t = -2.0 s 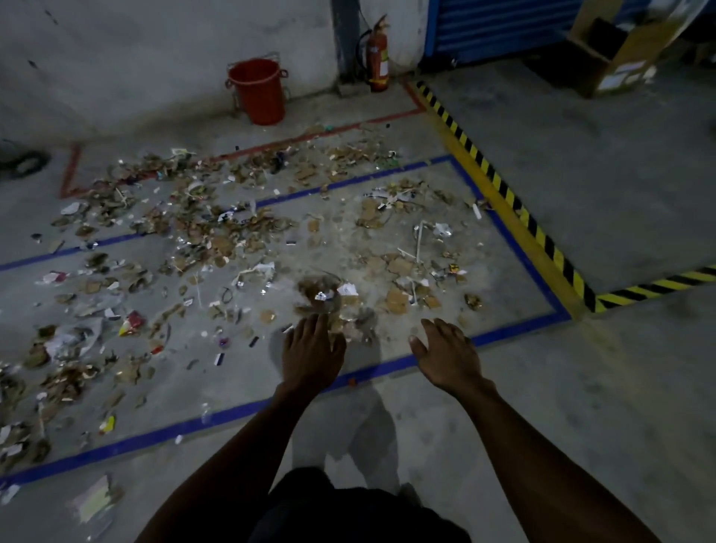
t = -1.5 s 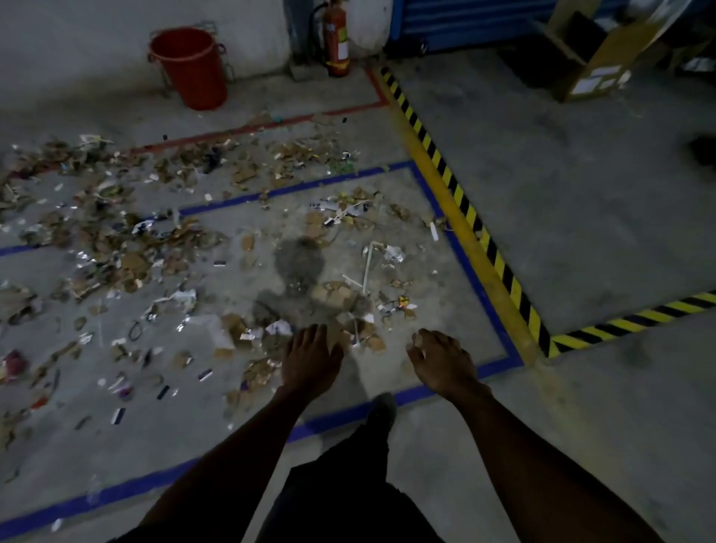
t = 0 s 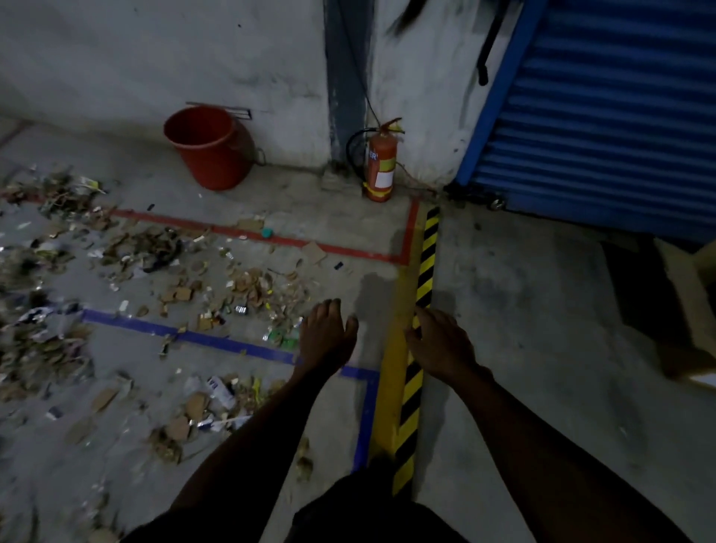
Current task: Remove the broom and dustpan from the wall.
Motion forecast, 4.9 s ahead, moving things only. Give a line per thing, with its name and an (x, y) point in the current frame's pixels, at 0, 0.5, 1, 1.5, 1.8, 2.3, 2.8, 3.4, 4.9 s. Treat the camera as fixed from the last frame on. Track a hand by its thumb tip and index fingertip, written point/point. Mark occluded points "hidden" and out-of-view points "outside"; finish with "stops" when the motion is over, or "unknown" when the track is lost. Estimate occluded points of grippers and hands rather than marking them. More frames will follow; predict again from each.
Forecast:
red plastic dustpan: hidden hidden outside outside outside outside outside outside (363, 19)
grass broom with green handle: (409, 13) (409, 13) (409, 13) (409, 13) (409, 13) (409, 13) outside outside outside
left hand: (351, 316)/(337, 305) (392, 151)/(374, 146) outside outside outside outside outside outside outside
right hand: (405, 326)/(415, 306) (432, 146)/(436, 137) outside outside outside outside outside outside outside

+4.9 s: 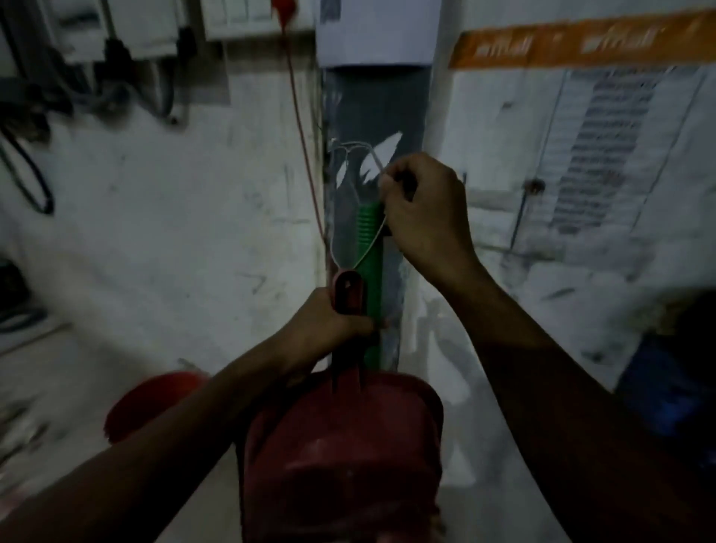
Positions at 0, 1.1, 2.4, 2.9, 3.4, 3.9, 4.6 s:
red plastic dustpan: (341, 453) (283, 537) outside outside outside outside outside
grass broom with green handle: (371, 313) (250, 435) outside outside outside outside outside
left hand: (367, 336)/(369, 327) (294, 465)/(299, 440) unknown
right hand: (383, 173)/(382, 181) (283, 426)/(264, 374) outside outside outside outside outside

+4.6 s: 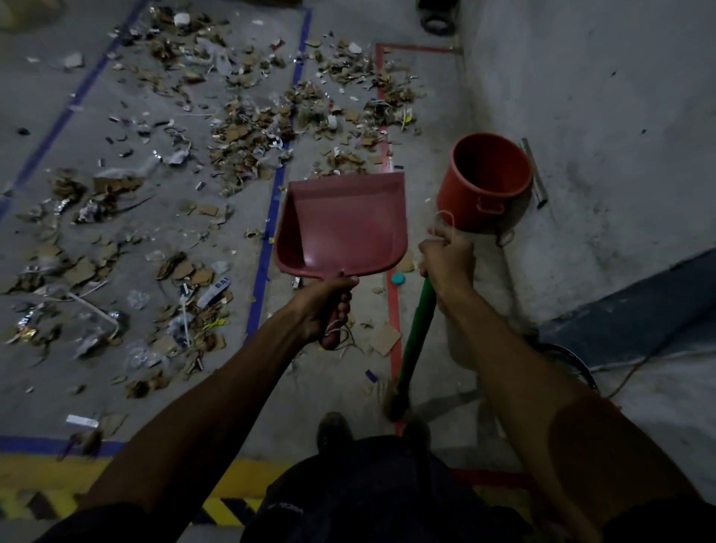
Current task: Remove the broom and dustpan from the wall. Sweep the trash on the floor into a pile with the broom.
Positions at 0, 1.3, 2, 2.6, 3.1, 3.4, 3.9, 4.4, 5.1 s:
red plastic dustpan: (341, 227) (293, 285) (226, 271) (206, 272) (210, 313) (254, 324) (299, 386) (318, 423) (327, 491)
grass broom with green handle: (416, 339) (321, 264) (292, 269) (272, 266) (312, 270) (349, 271) (378, 339) (342, 302) (328, 403)
cardboard, paper and foil scraps: (241, 146) (241, 146) (241, 146) (241, 146) (241, 146) (241, 146) (324, 182) (301, 222) (288, 246)
left hand: (357, 285)/(350, 290) (348, 258)/(358, 276) (312, 268)/(305, 278) (298, 268)/(295, 282) (266, 332)/(261, 341) (294, 349)/(297, 358) (351, 408)/(350, 411) (374, 442)/(371, 447) (385, 488)/(387, 491)
right hand: (421, 242)/(421, 229) (402, 326)/(382, 315) (391, 312)/(382, 352) (339, 351)/(348, 339) (366, 341)/(374, 347) (415, 335)/(415, 332) (444, 348)/(443, 348) (388, 311)/(392, 309) (390, 404)/(395, 400)

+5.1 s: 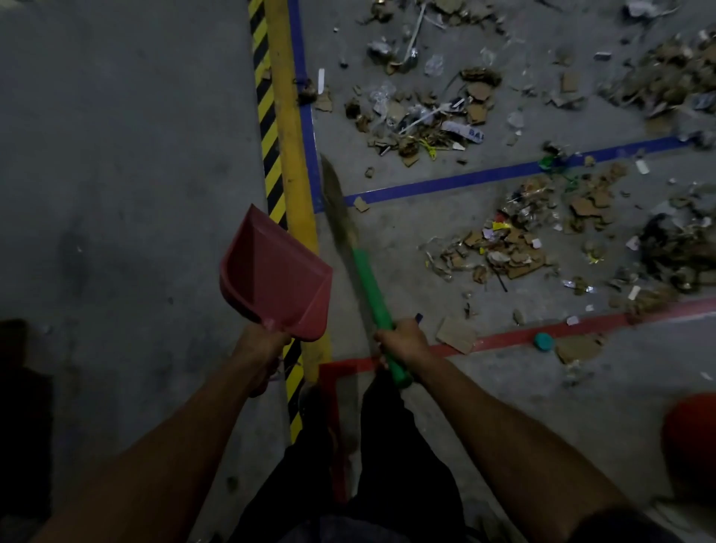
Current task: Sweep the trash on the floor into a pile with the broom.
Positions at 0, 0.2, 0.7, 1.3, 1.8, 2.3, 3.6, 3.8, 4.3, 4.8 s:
red plastic dustpan: (275, 278) (267, 284) (271, 281) (290, 303) (301, 329) (325, 323) (515, 313) (522, 307) (492, 309) (434, 307)
grass broom with green handle: (361, 263) (418, 234) (389, 321) (429, 334) (452, 392) (434, 436) (677, 317) (637, 350) (659, 277) (615, 271)
cardboard, paper and foil scraps: (559, 140) (548, 151) (584, 158) (587, 220) (573, 251) (609, 241) outside outside outside outside
left hand: (287, 340)/(284, 342) (281, 345)/(278, 343) (285, 342)/(277, 348) (291, 358)/(275, 365) (301, 382)/(290, 386) (324, 377)/(313, 381) (512, 371)/(519, 378) (521, 367)/(529, 374) (512, 371)/(512, 381) (469, 369)/(459, 369)
right hand: (375, 337)/(380, 343) (415, 287)/(418, 289) (410, 400)/(414, 409) (422, 414)/(426, 420) (462, 466)/(467, 482) outside (700, 423)/(703, 428) (690, 443)/(696, 448) (678, 385)/(685, 381) (627, 340)/(630, 343)

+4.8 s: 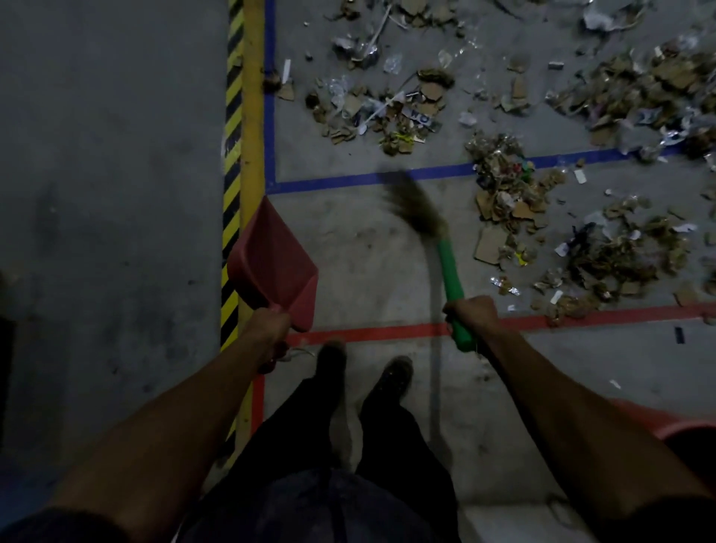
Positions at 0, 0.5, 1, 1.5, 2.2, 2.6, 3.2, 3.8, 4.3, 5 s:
red plastic dustpan: (273, 266) (222, 186) (207, 128) (199, 66) outside outside (128, 1) outside outside outside
grass broom with green handle: (445, 252) (293, 164) (346, 81) (327, 71) outside outside outside outside outside outside
cardboard, paper and foil scraps: (548, 157) (458, 86) (418, 40) outside outside outside outside outside outside outside
left hand: (298, 324)/(291, 324) (244, 235)/(228, 234) (224, 170)/(213, 170) (215, 112)/(200, 103) (224, 41)/(209, 27) (205, 25)/(193, 15) (140, 37)/(141, 47) (123, 34)/(125, 43) (124, 27)/(118, 25) outside
right hand: (447, 314)/(452, 318) (311, 240)/(319, 244) (342, 110)/(350, 116) (321, 113)/(324, 118) (302, 35)/(304, 36) outside (164, 39)/(169, 38) (169, 24)/(178, 24) (195, 8)/(208, 21) (230, 37)/(235, 45)

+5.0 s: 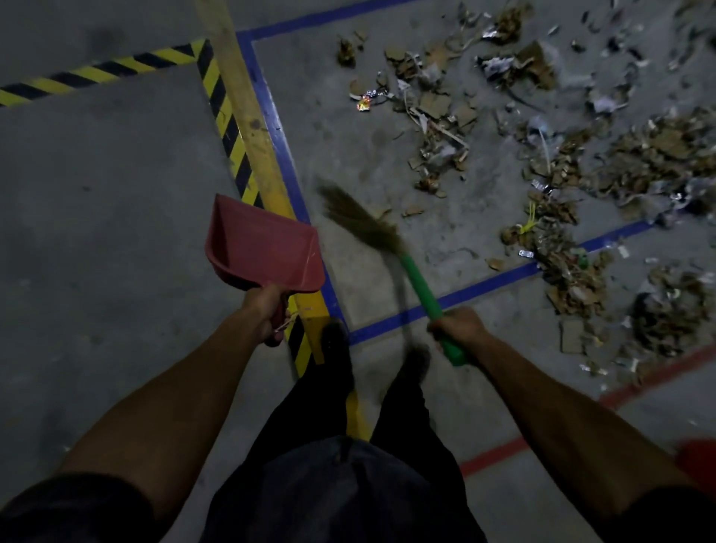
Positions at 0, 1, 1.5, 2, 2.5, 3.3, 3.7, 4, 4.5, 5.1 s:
red plastic dustpan: (265, 246) (282, 212) (309, 113) (341, 49) (341, 72) (355, 64) (344, 15) outside outside outside
grass broom with green handle: (406, 261) (417, 175) (401, 84) (519, 15) (456, 76) (496, 58) outside outside outside outside
cardboard, paper and foil scraps: (571, 179) (598, 142) (586, 74) (600, 31) (625, 43) (640, 43) outside outside outside outside
left hand: (295, 293)/(288, 296) (310, 267)/(301, 265) (331, 165)/(326, 166) (352, 106)/(348, 107) (358, 127)/(351, 124) (367, 116)/(361, 116) (364, 70)/(357, 77) (327, 23)/(326, 26) outside outside
right hand: (429, 329)/(434, 332) (422, 259)/(429, 241) (405, 138)/(411, 140) (490, 55)/(495, 52) (443, 134)/(447, 134) (489, 109)/(492, 109) (479, 31)/(484, 24) outside/(407, 1) outside outside

